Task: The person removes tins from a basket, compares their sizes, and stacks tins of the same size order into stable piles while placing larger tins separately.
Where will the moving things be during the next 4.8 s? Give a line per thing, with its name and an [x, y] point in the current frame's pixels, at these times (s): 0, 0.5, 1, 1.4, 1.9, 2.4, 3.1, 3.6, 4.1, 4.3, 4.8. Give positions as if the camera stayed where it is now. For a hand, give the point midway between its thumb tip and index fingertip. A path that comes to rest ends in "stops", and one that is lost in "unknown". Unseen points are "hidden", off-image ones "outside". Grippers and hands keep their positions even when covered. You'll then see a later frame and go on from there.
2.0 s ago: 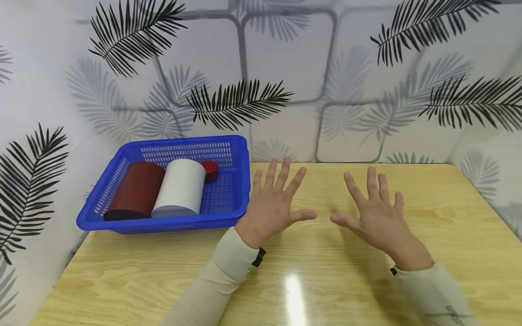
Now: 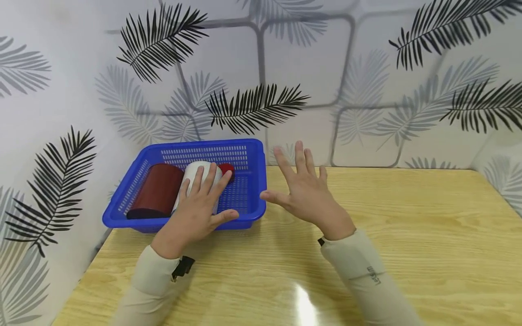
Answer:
large white tin: [196, 177] [196, 177] [196, 177] [196, 177] [196, 177] [196, 177] [196, 177] [194, 191] [193, 194] [193, 194] [196, 187]
left hand: [238, 189] [204, 185] [184, 184] [163, 183] [148, 185] [145, 191] [144, 192] unknown
right hand: [270, 170] [259, 171] [245, 158] [231, 143] [208, 126] unknown

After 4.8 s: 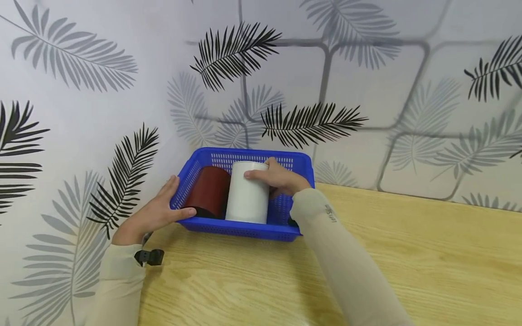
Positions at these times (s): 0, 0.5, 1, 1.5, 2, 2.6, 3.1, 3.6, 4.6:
large white tin: [248, 192] [259, 175] [275, 167] [314, 176] [370, 189] [392, 202] [392, 203] [395, 203] [385, 189]
right hand: [255, 171] [266, 150] [282, 137] [319, 143] [378, 157] [398, 176] [396, 184] [404, 189] [390, 177]

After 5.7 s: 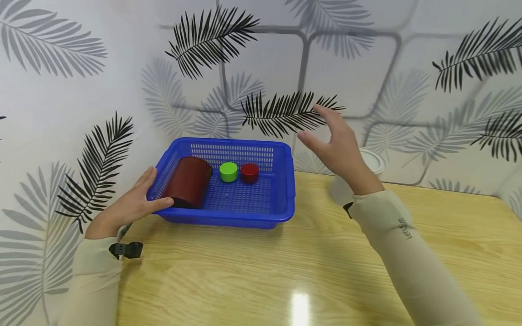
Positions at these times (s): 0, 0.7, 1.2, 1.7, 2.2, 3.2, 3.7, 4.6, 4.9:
small red tin: [250, 173] [250, 173] [250, 173] [250, 173] [250, 173] [246, 176] [246, 149] [309, 159] [321, 175]
right hand: [306, 123] [317, 141] [302, 139] [242, 133] [243, 156] [251, 177] [248, 146] [305, 157] [314, 172]

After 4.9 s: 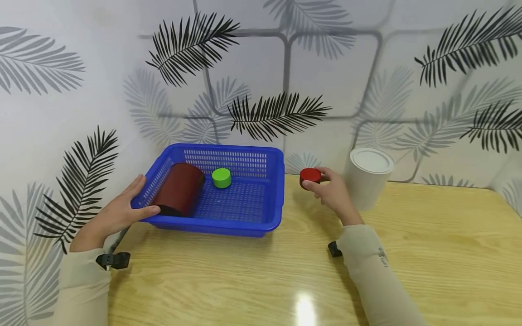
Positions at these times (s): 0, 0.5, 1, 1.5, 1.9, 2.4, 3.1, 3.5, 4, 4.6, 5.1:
small red tin: [310, 178] [315, 190] stops
small green tin: [221, 177] [221, 177] [221, 177] [221, 177] [221, 177] [221, 177] [221, 177] [221, 177] [221, 178] [225, 179] [230, 188]
right hand: [305, 174] [311, 185] [312, 187] [328, 176] [330, 180] [326, 171] [269, 141] [234, 143] [225, 170] [225, 178] [229, 186]

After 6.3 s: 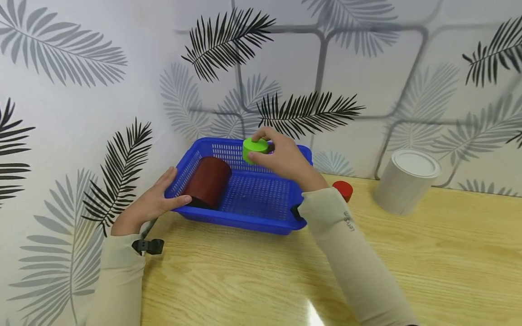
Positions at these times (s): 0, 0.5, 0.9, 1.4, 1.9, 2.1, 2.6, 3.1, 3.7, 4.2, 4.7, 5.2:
small green tin: [254, 150] [297, 159] [341, 160] [346, 179] stops
right hand: [254, 150] [292, 159] [331, 160] [341, 173] [341, 177] [341, 176] [339, 176] [348, 183] [342, 185] stops

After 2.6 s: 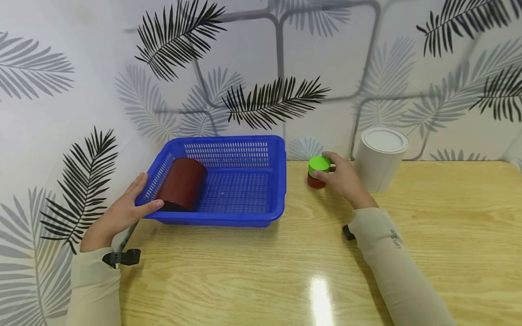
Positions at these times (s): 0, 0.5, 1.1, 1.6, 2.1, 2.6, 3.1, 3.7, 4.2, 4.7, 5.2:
right hand: [315, 162] [325, 168] [319, 171] [319, 173] [319, 172] [317, 170] [316, 170] [316, 152] [301, 131] [249, 121] [217, 131]

